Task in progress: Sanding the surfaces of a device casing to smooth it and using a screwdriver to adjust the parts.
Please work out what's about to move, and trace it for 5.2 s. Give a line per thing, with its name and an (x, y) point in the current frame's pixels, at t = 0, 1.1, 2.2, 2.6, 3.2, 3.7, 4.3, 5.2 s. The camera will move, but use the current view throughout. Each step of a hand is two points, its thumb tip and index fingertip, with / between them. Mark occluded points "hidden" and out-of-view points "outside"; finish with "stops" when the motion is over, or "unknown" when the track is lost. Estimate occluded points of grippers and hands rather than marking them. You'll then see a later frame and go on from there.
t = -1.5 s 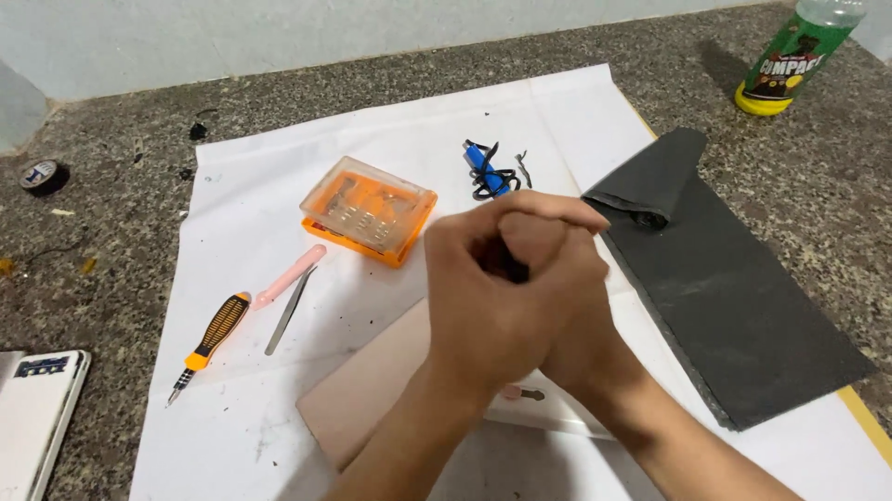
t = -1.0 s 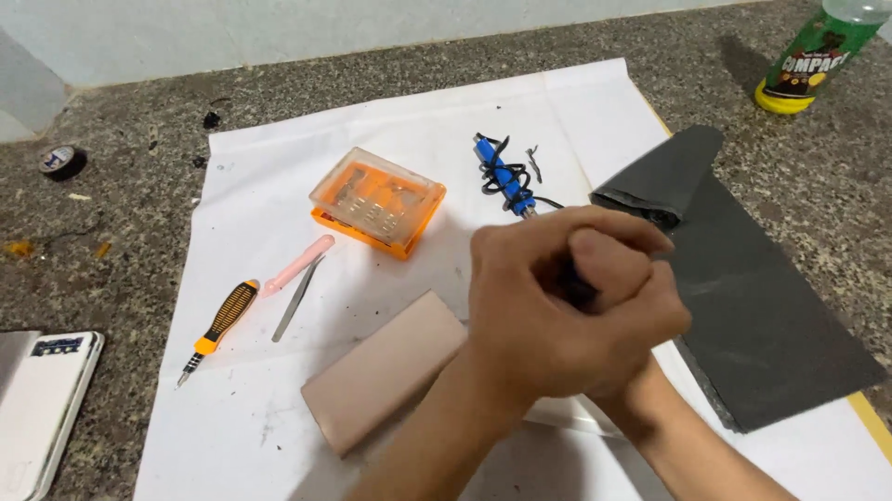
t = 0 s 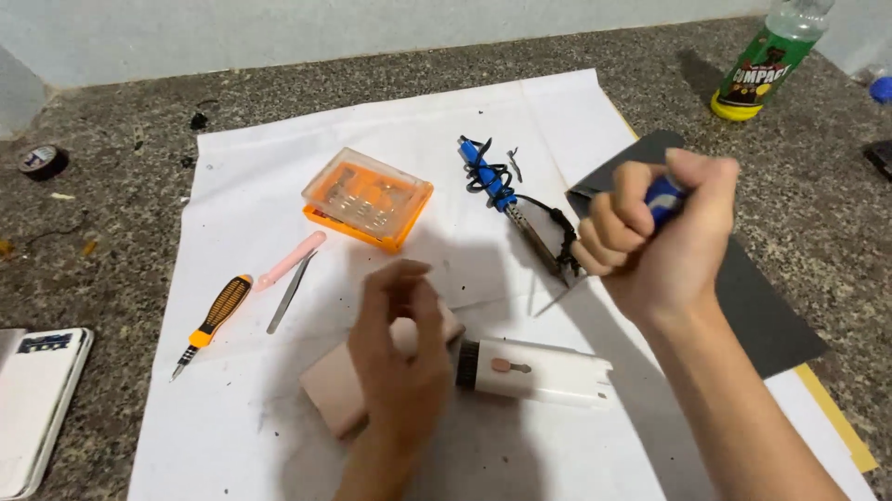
blue-handled screwdriver: (644, 216) (675, 207) (604, 335) (744, 284) (599, 218) (555, 221) (541, 230) (597, 276)
white cleaning brush tool: (535, 372) (535, 372) (538, 377) (676, 257) (694, 269) stops
thin metal screwdriver shaft: (559, 299) (572, 301) (460, 251) (392, 251) (526, 302) (526, 297) (520, 296) (527, 349)
left hand: (418, 292)/(426, 273) (503, 309)/(509, 284) (458, 279)/(471, 268) (426, 272)/(429, 274) (519, 328)/(526, 310) (518, 328)/(524, 312) (516, 326)/(519, 310) (462, 307)/(464, 301)
right hand: (668, 160)/(651, 229) (709, 153)/(671, 225) (559, 368)/(562, 331) (666, 303)/(713, 272) (604, 147)/(639, 206) (552, 165)/(581, 196) (525, 180)/(551, 226) (636, 207)/(601, 299)

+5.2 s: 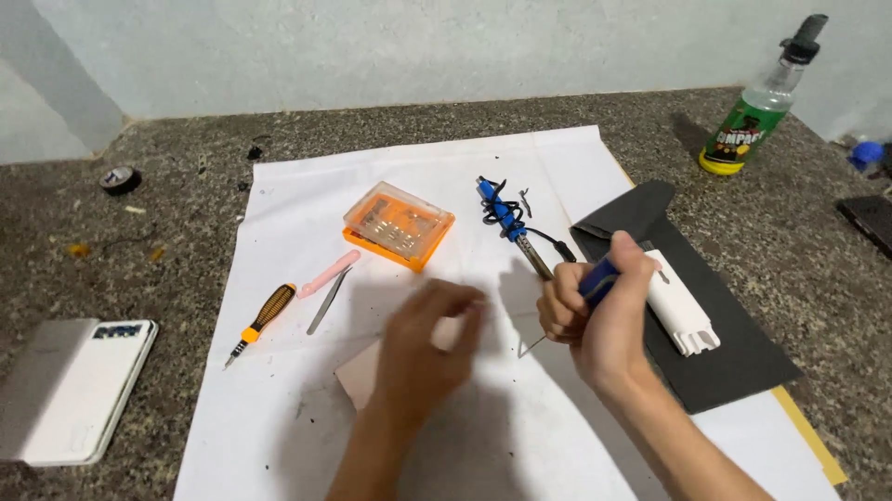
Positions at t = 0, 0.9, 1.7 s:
blue-handled screwdriver: (591, 288) (660, 322) (686, 353)
rose-gold device casing: (383, 365) (383, 365) (413, 343)
thin metal screwdriver shaft: (534, 345) (585, 360) (578, 406)
left hand: (481, 312)/(483, 307) (448, 292)/(451, 292) (470, 314)/(438, 286)
right hand: (621, 235)/(594, 307) (673, 281)/(651, 337) (739, 302)/(732, 353)

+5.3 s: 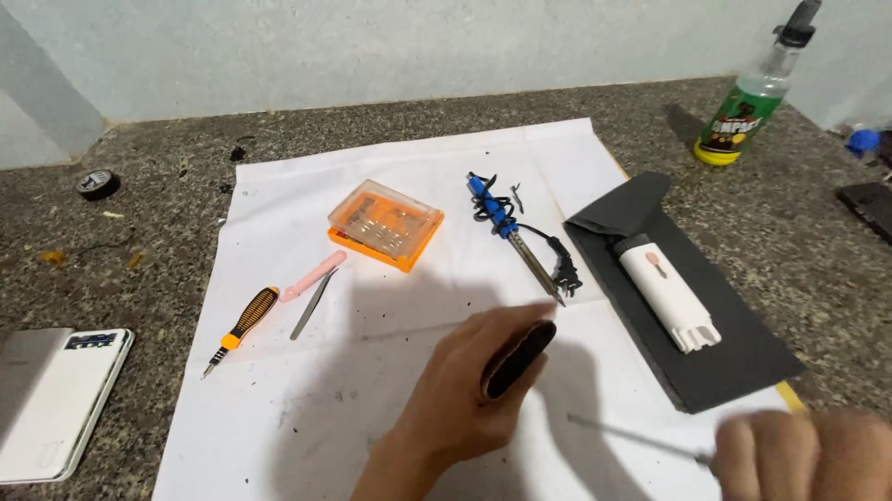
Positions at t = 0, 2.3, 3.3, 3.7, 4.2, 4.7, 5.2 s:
blue-handled screwdriver: (739, 469) (664, 424) (583, 180) (617, 190) (667, 256) (664, 228) (732, 287)
rose-gold device casing: (513, 362) (523, 410) (481, 337) (477, 340) (472, 333) (452, 320) (492, 366)
thin metal screwdriver shaft: (633, 437) (584, 391) (504, 274) (508, 281) (517, 289) (489, 257) (556, 331)
left hand: (538, 358)/(554, 312) (535, 409)/(546, 366) (512, 332)/(517, 304) (504, 326)/(514, 313) (502, 324)/(513, 317) (487, 318)/(492, 312) (522, 363)/(527, 336)
right hand: (850, 475)/(868, 498) (736, 415)/(787, 457) (608, 73)/(598, 151) (651, 98)/(645, 190) (734, 206)/(697, 285) (726, 179)/(695, 267) (812, 189)/(778, 315)

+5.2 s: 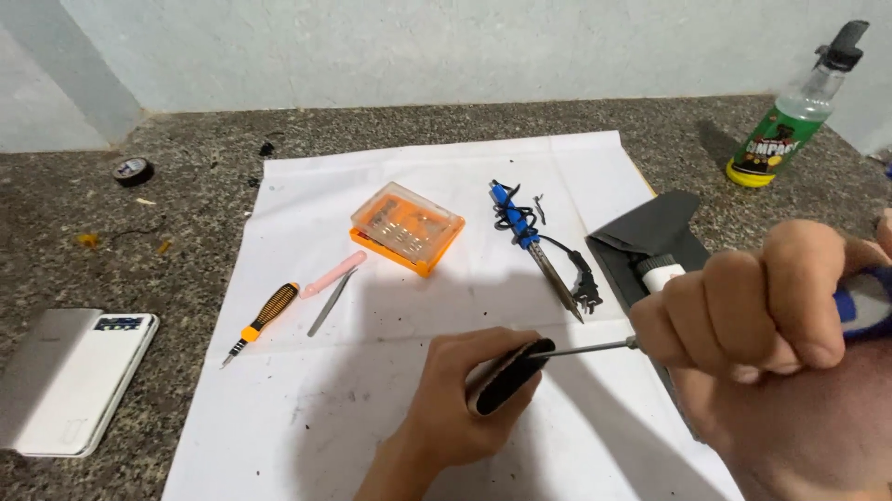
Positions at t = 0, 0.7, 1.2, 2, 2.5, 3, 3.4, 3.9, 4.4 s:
blue-handled screwdriver: (767, 320) (738, 387) (695, 398) (742, 343) (722, 424) (690, 494) (780, 298) (719, 396) (694, 416)
rose-gold device casing: (507, 377) (511, 383) (512, 377) (506, 395) (505, 383) (501, 388) (528, 407) (519, 392) (516, 389)
thin metal screwdriver shaft: (578, 349) (558, 365) (545, 364) (578, 372) (559, 392) (566, 427) (649, 348) (589, 387) (577, 392)
left hand: (538, 377)/(545, 350) (537, 383)/(546, 356) (537, 372)/(546, 349) (527, 400)/(544, 377) (519, 396)/(540, 364) (520, 398)/(543, 371) (525, 422)/(559, 398) (521, 410)/(550, 374) (522, 401)/(547, 374)
right hand: (860, 227)/(815, 352) (822, 318)/(766, 412) (727, 454)/(751, 441) (852, 262)/(798, 365) (801, 483)/(775, 470) outside (869, 227)/(868, 304) (809, 387)/(826, 445) (671, 481)/(787, 454)

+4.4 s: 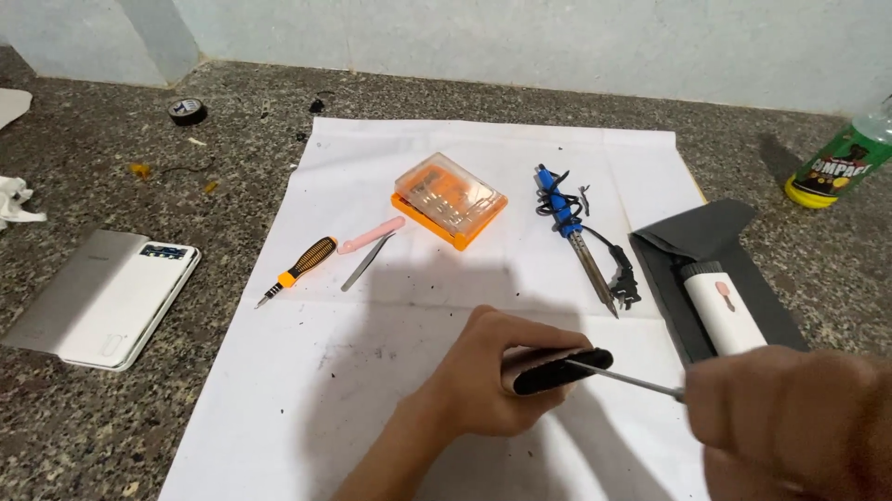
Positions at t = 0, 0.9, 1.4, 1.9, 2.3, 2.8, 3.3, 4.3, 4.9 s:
blue-handled screwdriver: (753, 417) (755, 402) (717, 396) (780, 378) (820, 366) (774, 396) (673, 455) (679, 427) (859, 362)
rose-gold device casing: (555, 369) (560, 367) (559, 363) (553, 362) (583, 392) (577, 396) (558, 383) (543, 348) (558, 372)
thin metal screwdriver shaft: (624, 379) (609, 362) (613, 358) (645, 372) (664, 381) (649, 395) (590, 399) (573, 364) (699, 360)
left hand: (560, 382)/(590, 358) (601, 398)/(593, 335) (580, 363)/(588, 355) (574, 374)/(586, 356) (542, 414)/(603, 364) (545, 415)/(597, 361) (573, 371)/(582, 362) (595, 364)/(590, 347) (596, 380)/(585, 361)
right hand: (719, 479)/(857, 468) (829, 470)/(812, 458) (761, 467)/(809, 474) unknown

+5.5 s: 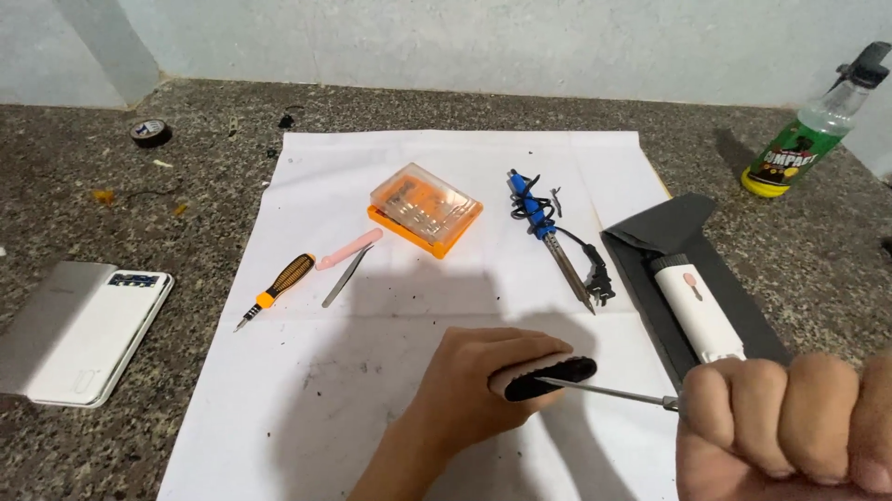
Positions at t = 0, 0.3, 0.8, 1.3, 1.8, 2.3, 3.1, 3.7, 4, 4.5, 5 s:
blue-handled screwdriver: (753, 417) (723, 427) (718, 385) (712, 392) (677, 339) (646, 264) (697, 391) (732, 466) (687, 486) (721, 366) (715, 483)
rose-gold device casing: (541, 376) (536, 371) (530, 361) (529, 361) (516, 358) (512, 323) (518, 342) (531, 376) (521, 373) (519, 380) (526, 380)
thin metal screwdriver shaft: (602, 390) (578, 391) (570, 370) (549, 371) (514, 374) (523, 367) (533, 358) (538, 406) (513, 411) (555, 383) (544, 419)
left hand: (563, 376)/(566, 359) (554, 374)/(563, 351) (563, 368)/(551, 340) (566, 370)/(555, 341) (554, 360)/(564, 342) (558, 328)/(508, 351) (554, 350)/(561, 337) (569, 383)/(562, 360) (547, 376)/(553, 362) (562, 385)/(552, 363) (560, 386)/(559, 366)
right hand: outside/(868, 474) (850, 442)/(814, 480) (819, 352)/(804, 415) (793, 393)/(776, 424) (783, 257)/(688, 364) (706, 141)/(646, 271) (772, 422)/(748, 440) outside (786, 451)/outside (826, 305)/(765, 385) outside

